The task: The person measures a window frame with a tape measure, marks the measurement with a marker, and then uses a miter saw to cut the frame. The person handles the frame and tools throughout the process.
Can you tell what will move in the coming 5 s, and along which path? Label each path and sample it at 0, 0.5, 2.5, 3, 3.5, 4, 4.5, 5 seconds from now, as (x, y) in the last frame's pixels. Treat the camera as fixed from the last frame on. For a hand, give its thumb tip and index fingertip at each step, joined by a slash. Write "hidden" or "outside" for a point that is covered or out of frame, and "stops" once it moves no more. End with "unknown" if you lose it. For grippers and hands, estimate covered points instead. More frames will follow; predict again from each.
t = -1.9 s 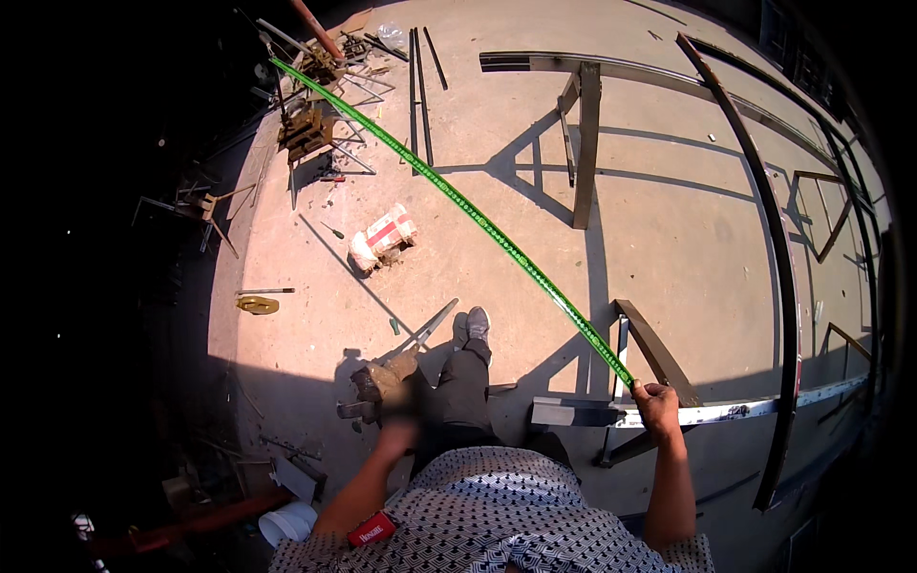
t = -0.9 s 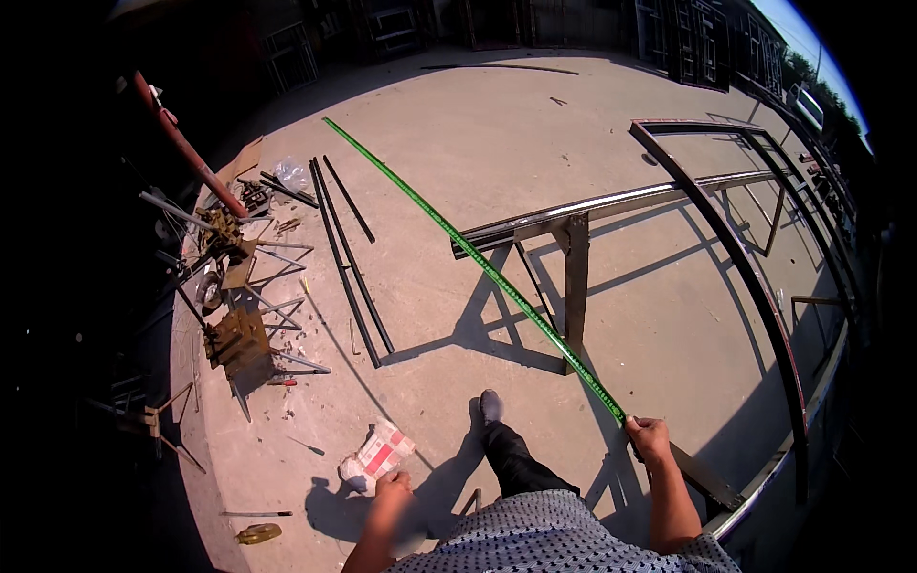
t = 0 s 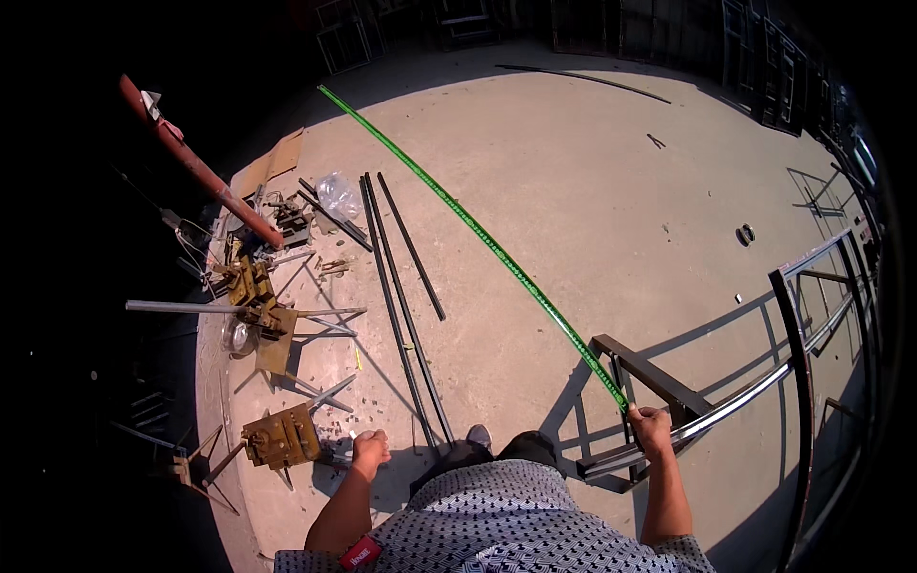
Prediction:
tape measure with green blade: (630, 415) (598, 287) (380, 57) (325, 69) (274, 83) (234, 101) (203, 126) (180, 147)
left hand: (381, 432)/(384, 441) (396, 315)/(394, 322) (323, 122)/(325, 124) (295, 125)/(297, 124) (266, 128)/(269, 127) (208, 141)/(210, 140) (210, 149)/(213, 147) (191, 166)/(193, 168)
right hand: (629, 404)/(629, 422) (596, 280)/(601, 300) (377, 59)/(383, 58) (321, 69)/(328, 68) (271, 85)/(275, 83) (232, 103)/(237, 100) (202, 129)/(206, 125) (180, 149)/(181, 145)

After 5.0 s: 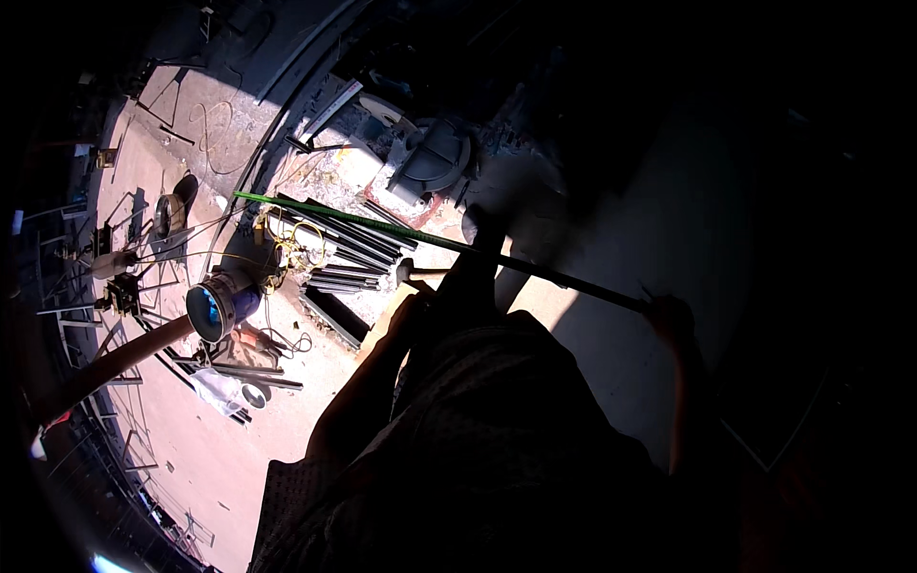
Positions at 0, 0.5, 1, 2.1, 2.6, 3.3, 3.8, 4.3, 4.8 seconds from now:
tape measure with green blade: (652, 309) (699, 172) (621, 81) (532, 104) (522, 113) (522, 114) (524, 128) (520, 144) (508, 135)
left hand: (440, 306)/(434, 305) (487, 255)/(477, 256) (547, 275)/(547, 276) (647, 210)/(651, 204) (550, 258)/(525, 271) (577, 277)/(576, 299) (501, 194)/(496, 198) (479, 131)/(468, 122) (484, 126)/(479, 119)
right hand: (642, 303)/(655, 315) (690, 173)/(705, 178) (617, 80)/(631, 81) (524, 104)/(536, 101) (515, 112)/(528, 110) (517, 115)/(530, 111) (518, 129)/(527, 125) (517, 143)/(527, 140) (507, 136)/(514, 131)

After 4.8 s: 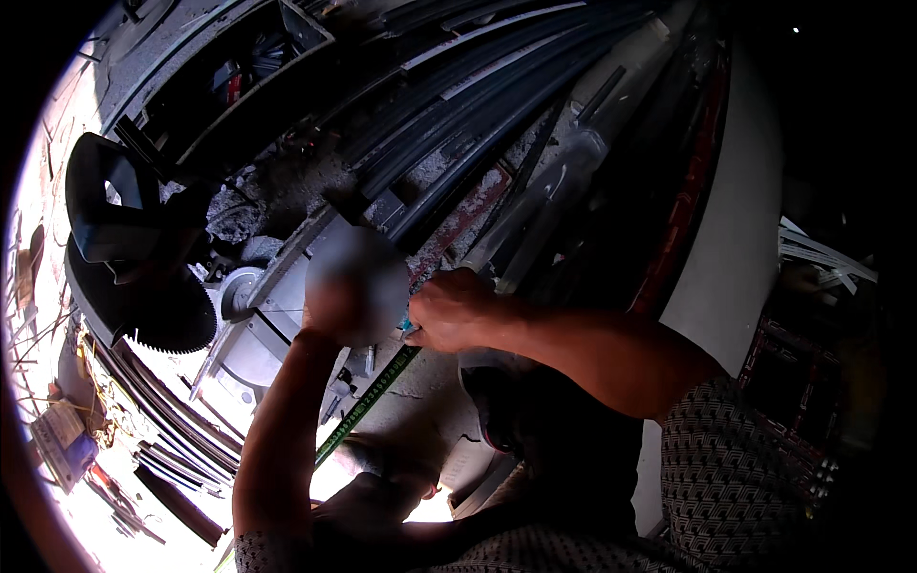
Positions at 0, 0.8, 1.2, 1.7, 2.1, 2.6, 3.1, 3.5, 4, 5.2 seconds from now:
tape measure with green blade: (417, 338) (423, 344) (404, 349) (388, 355) (383, 361) (384, 359) (426, 355) (435, 350) (433, 348) (441, 347)
long frame profile with red label film: hidden (432, 180) (432, 180) (432, 180) (432, 180) (432, 180) (432, 180) (432, 180) (432, 180) (495, 159)
left hand: (369, 293)/(363, 271) (337, 355)/(325, 354) (325, 432)/(322, 439) (310, 438)/(310, 451) (303, 441)/(302, 456) (302, 438)/(301, 455) (323, 448)/(323, 458) (324, 462)/(316, 455) (317, 453)/(309, 445) (318, 393)/(301, 368)
right hand: (414, 343)/(433, 322) (419, 336)/(446, 322) (401, 342)/(423, 322) (384, 349)/(409, 327) (382, 353)/(408, 330) (383, 351)/(408, 329) (428, 372)/(414, 345) (440, 363)/(433, 336) (438, 360)/(433, 337) (386, 232)/(394, 241)

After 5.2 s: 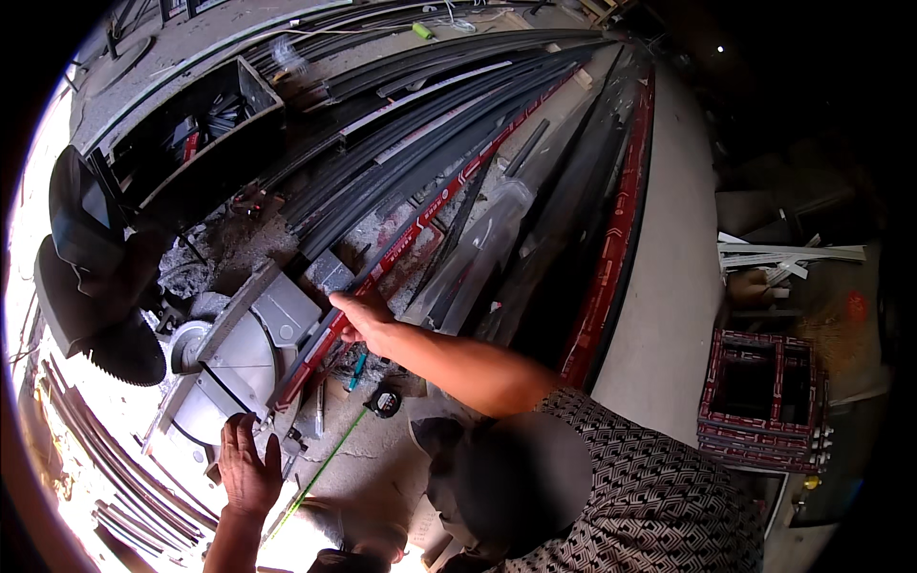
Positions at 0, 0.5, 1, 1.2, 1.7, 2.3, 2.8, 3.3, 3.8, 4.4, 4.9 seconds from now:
long frame profile with red label film: (423, 222) (412, 278) (408, 303) (400, 310) (423, 289) (429, 278) (351, 362) (339, 379) (340, 372) (355, 357) (353, 334)
long plain dark gray strip: (423, 179) (423, 179) (423, 179) (423, 179) (423, 167) (394, 269) (330, 342) (319, 356) (321, 350) (325, 353) (293, 383)
left hand: (270, 442)/(252, 417) (307, 448)/(299, 444) (315, 451)/(306, 447) (315, 455)/(308, 451) (318, 460)/(312, 458) (312, 462)/(302, 461) (289, 474)/(272, 467) (287, 472)/(270, 463) (286, 467)/(268, 465) (289, 460)/(266, 446) (273, 449)/(257, 440)
right hand: (328, 294)/(336, 303) (348, 351)/(354, 359) (354, 228)/(351, 217) (341, 229)/(336, 223) (347, 224)/(347, 220) (330, 382)/(320, 354) (303, 402)/(300, 369) (292, 410)/(299, 373) (283, 394)/(299, 377) (297, 402)/(312, 379) (319, 404)/(286, 385)

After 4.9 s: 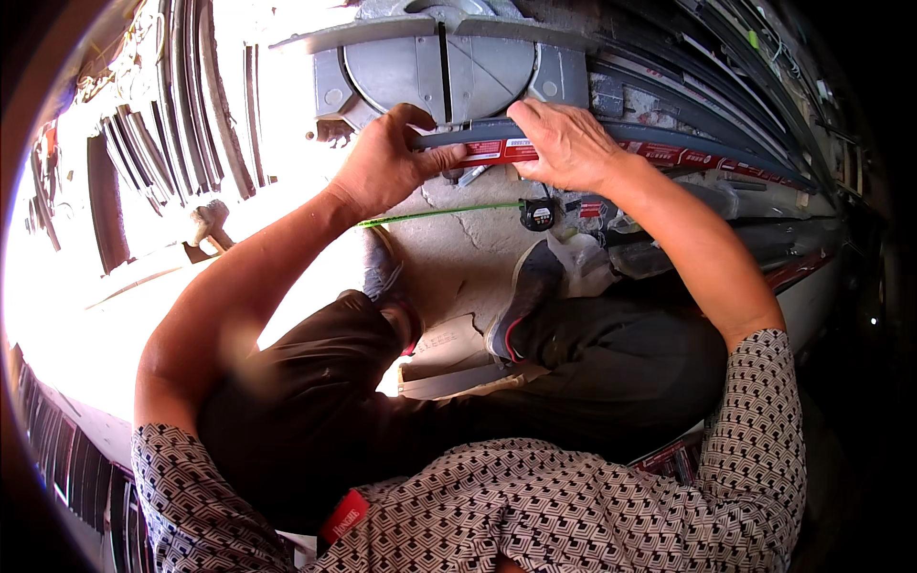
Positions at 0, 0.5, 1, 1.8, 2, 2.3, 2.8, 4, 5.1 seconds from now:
long frame profile with red label film: (630, 150) (597, 133) (577, 126) (612, 130) (614, 134) (613, 135) (609, 136) (613, 127) (593, 107)
long plain dark gray strip: (630, 133) (583, 112) (555, 105) (594, 111) (598, 114) (597, 116) (594, 118) (607, 107) (602, 90)
left hand: (465, 151)/(427, 133) (360, 108)/(432, 117) (347, 103)/(430, 106) (395, 116)/(436, 109) (402, 123)/(436, 114) (404, 126)/(436, 117) (406, 128)/(437, 119) (423, 124)/(424, 137) (140, 195)/(146, 180)
right hand: (524, 162)/(520, 119) (478, 164)/(460, 107) (472, 155)/(447, 98) (527, 149)/(506, 94) (524, 154)/(504, 96) (522, 155)/(504, 98) (515, 161)/(501, 102) (497, 153)/(497, 98) (624, 93)/(621, 92)

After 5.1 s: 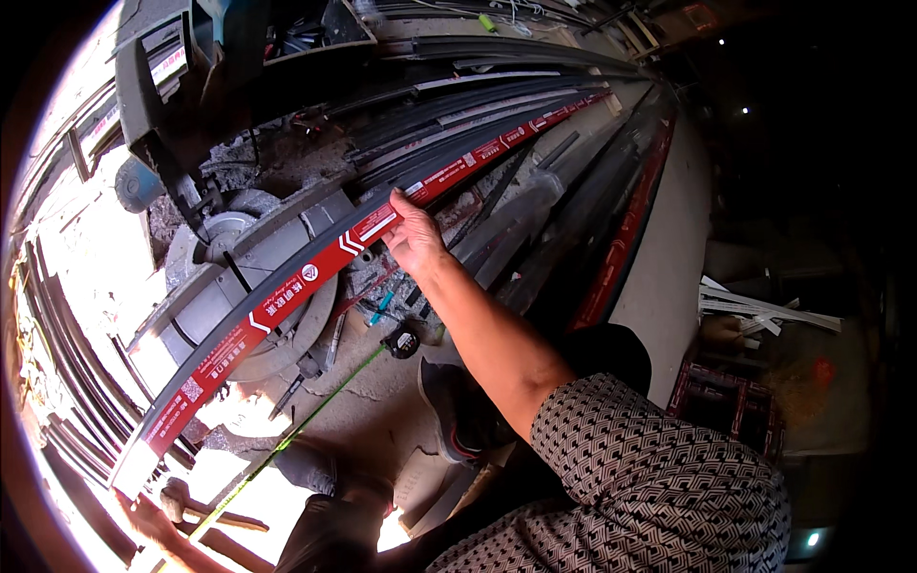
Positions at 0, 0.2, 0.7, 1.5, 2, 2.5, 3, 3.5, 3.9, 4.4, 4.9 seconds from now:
tape measure with green blade: (403, 342) (403, 342) (403, 342) (403, 342) hidden hidden hidden (406, 337) (416, 322) (362, 316) (304, 329)
long frame profile with red label film: (375, 226) (359, 242) (236, 361) (177, 425) (206, 370) (213, 366) (230, 342) (192, 380) (173, 404) stops
long plain dark gray strip: (368, 212) (350, 226) (222, 346) (164, 412) (196, 355) (205, 353) (220, 328) (181, 369) (162, 393) stops
left hand: (114, 495)/(110, 480) (110, 497)/(106, 484) (143, 435)/(151, 418) (117, 491)/(119, 480) (119, 463)/(124, 452) (138, 429)/(143, 421) (122, 441)/(125, 432) (126, 444)/(134, 437) (227, 435)/(222, 433) (213, 450)/(213, 446) (171, 444)/(164, 433)
right hand: (394, 189)/(393, 187) (373, 206)/(372, 203) (295, 281)/(292, 280) (354, 251)/(342, 233) (252, 298)/(254, 298) (230, 330)/(229, 331) (362, 341)/(360, 329) (417, 352)/(397, 326) (427, 336)/(404, 315) (397, 296)/(370, 277) (330, 314)/(312, 290)

